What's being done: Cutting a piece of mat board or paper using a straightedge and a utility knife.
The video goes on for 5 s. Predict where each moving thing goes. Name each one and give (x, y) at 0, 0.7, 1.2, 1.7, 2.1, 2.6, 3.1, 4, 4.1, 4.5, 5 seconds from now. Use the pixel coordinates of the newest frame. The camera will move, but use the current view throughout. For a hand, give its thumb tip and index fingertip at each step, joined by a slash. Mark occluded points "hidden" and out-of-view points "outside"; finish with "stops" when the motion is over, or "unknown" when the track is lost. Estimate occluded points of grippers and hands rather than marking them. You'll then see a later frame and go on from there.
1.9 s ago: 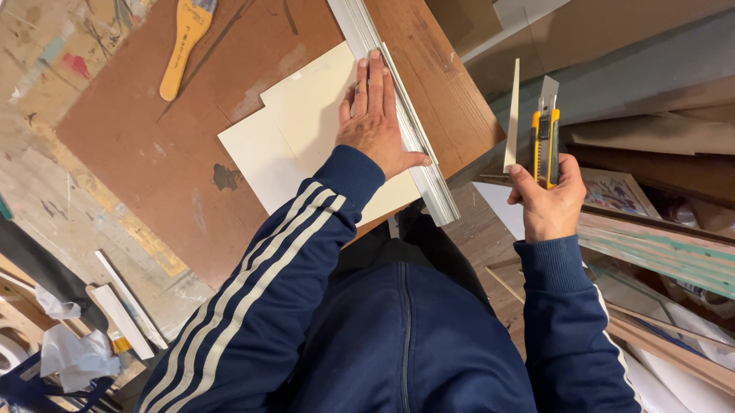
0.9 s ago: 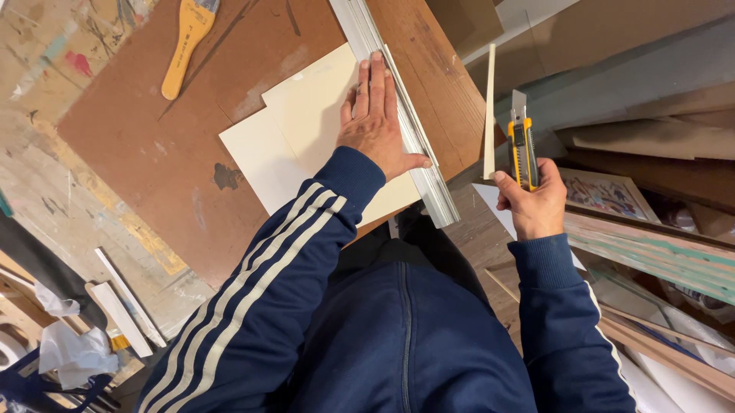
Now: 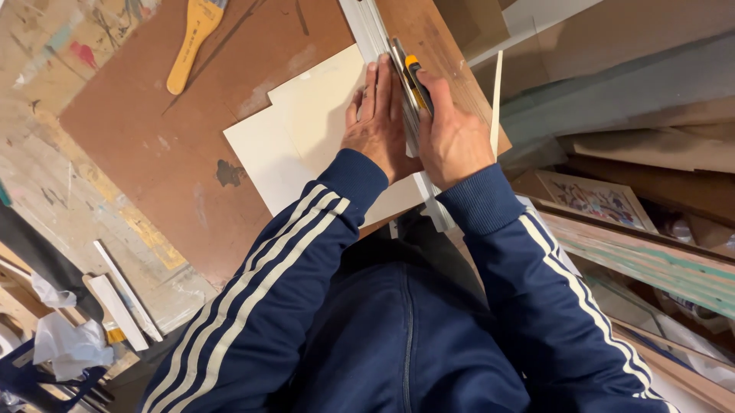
yellow and black utility knife: (416, 80) (412, 83) (437, 138) (457, 192) (473, 204) (415, 73) (410, 78) (454, 178) (457, 183) (466, 201) (432, 87)
right hand: (426, 115)/(424, 74) (422, 115)/(418, 83) (447, 172)/(445, 137) (470, 229)/(466, 194) (486, 240)/(482, 203) (420, 105)/(423, 69) (419, 109)/(417, 76) (466, 211)/(461, 177) (468, 219)/(463, 183) (480, 234)/(473, 202) (437, 120)/(441, 81)

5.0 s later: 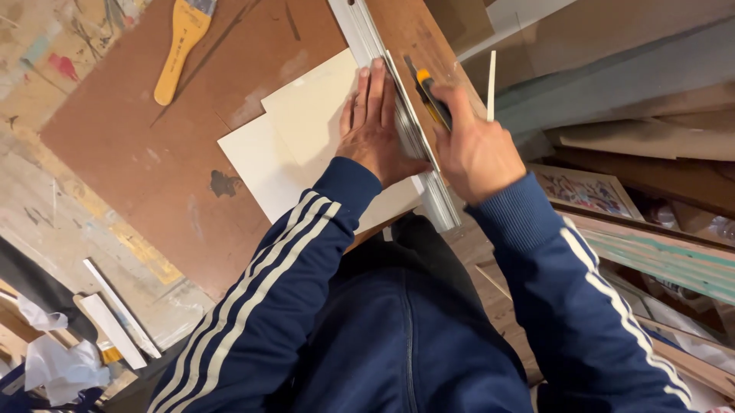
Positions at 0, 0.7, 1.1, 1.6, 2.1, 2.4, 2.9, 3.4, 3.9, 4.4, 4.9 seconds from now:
yellow and black utility knife: (431, 94) (413, 72) (409, 76) (439, 152) (461, 194) (466, 202) (428, 97) (409, 79) (447, 171) (456, 195) (465, 255)
thin cream mat board sliver: (412, 111) (412, 111) (412, 111) (412, 111) (412, 111) (412, 111) (412, 111) (412, 111) (412, 111) (412, 111) (505, 131)
right hand: (436, 127)/(439, 88) (418, 102)/(422, 67) (420, 103)/(417, 72) (456, 187)/(448, 153) (477, 230)/(466, 197) (481, 237)/(474, 205) (433, 133)/(437, 90) (418, 111)/(419, 76) (461, 208)/(452, 174) (472, 233)/(463, 195) (479, 283)/(480, 255)

